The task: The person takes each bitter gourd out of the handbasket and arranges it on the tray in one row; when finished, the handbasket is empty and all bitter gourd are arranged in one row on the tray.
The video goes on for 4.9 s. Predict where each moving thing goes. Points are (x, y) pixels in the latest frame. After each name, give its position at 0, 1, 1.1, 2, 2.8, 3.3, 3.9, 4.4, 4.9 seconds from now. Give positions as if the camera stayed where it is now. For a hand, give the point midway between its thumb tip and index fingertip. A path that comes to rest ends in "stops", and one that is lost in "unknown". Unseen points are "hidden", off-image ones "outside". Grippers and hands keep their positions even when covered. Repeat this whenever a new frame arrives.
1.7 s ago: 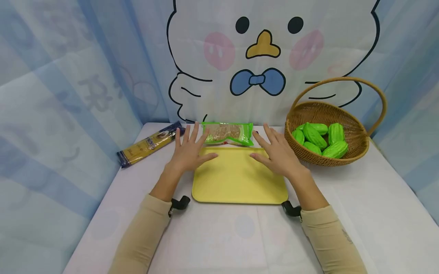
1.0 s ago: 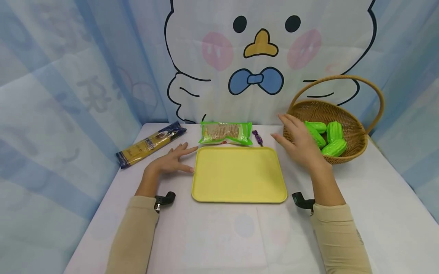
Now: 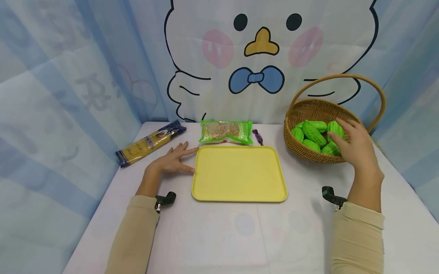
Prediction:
green bitter gourd: (331, 149) (331, 149) (331, 149) (330, 140) (299, 123) (267, 131) (249, 141) (235, 153) (222, 166)
right hand: (333, 124) (329, 140) (328, 140) (327, 130) (302, 115) (271, 123) (250, 133) (234, 145) (220, 157)

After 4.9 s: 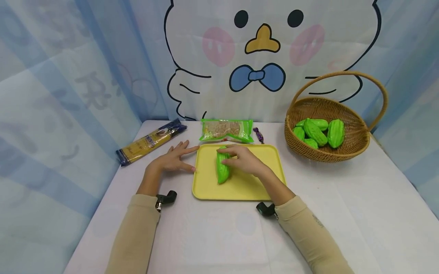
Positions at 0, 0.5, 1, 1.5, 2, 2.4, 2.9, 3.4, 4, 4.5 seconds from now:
green bitter gourd: (223, 165) (218, 164) (212, 163) (210, 165) (208, 165) stops
right hand: (221, 156) (217, 159) (211, 160) (208, 162) (206, 163) (205, 163) (215, 147) (252, 122) (285, 114) (311, 115)

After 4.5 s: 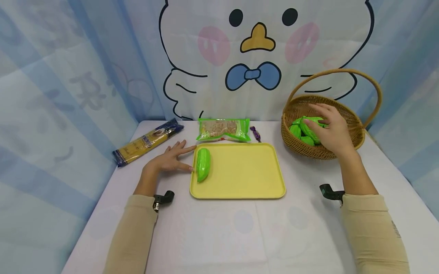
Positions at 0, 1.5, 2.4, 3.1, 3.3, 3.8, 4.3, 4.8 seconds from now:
green bitter gourd: hidden (330, 132) hidden (330, 135) (331, 131) (324, 114) (303, 116) (287, 118)
right hand: (306, 113) (324, 121) unknown

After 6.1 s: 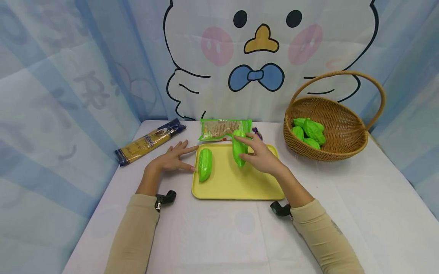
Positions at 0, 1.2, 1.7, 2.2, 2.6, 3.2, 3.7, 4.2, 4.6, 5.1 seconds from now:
green bitter gourd: (239, 148) (223, 163) (220, 163) stops
right hand: (237, 146) (220, 159) (218, 158) (217, 159) (218, 158) (240, 133) (282, 119) (296, 115) (306, 111) (308, 116)

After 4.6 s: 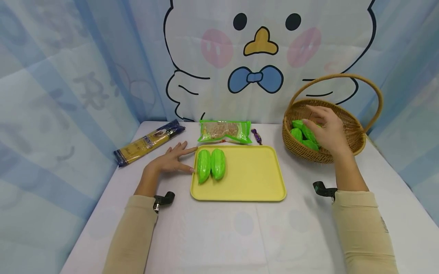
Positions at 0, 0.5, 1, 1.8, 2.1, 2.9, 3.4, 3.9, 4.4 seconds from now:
green bitter gourd: (309, 134) (309, 134) (313, 134) (315, 137) (318, 134) (311, 115) (293, 121) (272, 129) (259, 137)
right hand: (304, 113) (306, 117) (304, 126) (309, 129) (311, 124) (310, 105) (297, 111) (273, 122) (258, 130)

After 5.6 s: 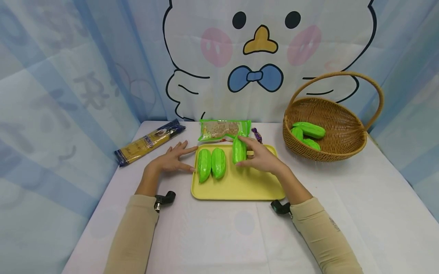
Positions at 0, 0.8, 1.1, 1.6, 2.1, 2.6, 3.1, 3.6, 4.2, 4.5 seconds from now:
green bitter gourd: (239, 151) (235, 162) stops
right hand: (238, 149) (233, 158) (233, 158) (232, 158) (232, 158) (236, 153) (260, 131) (286, 118) (302, 114) (305, 114)

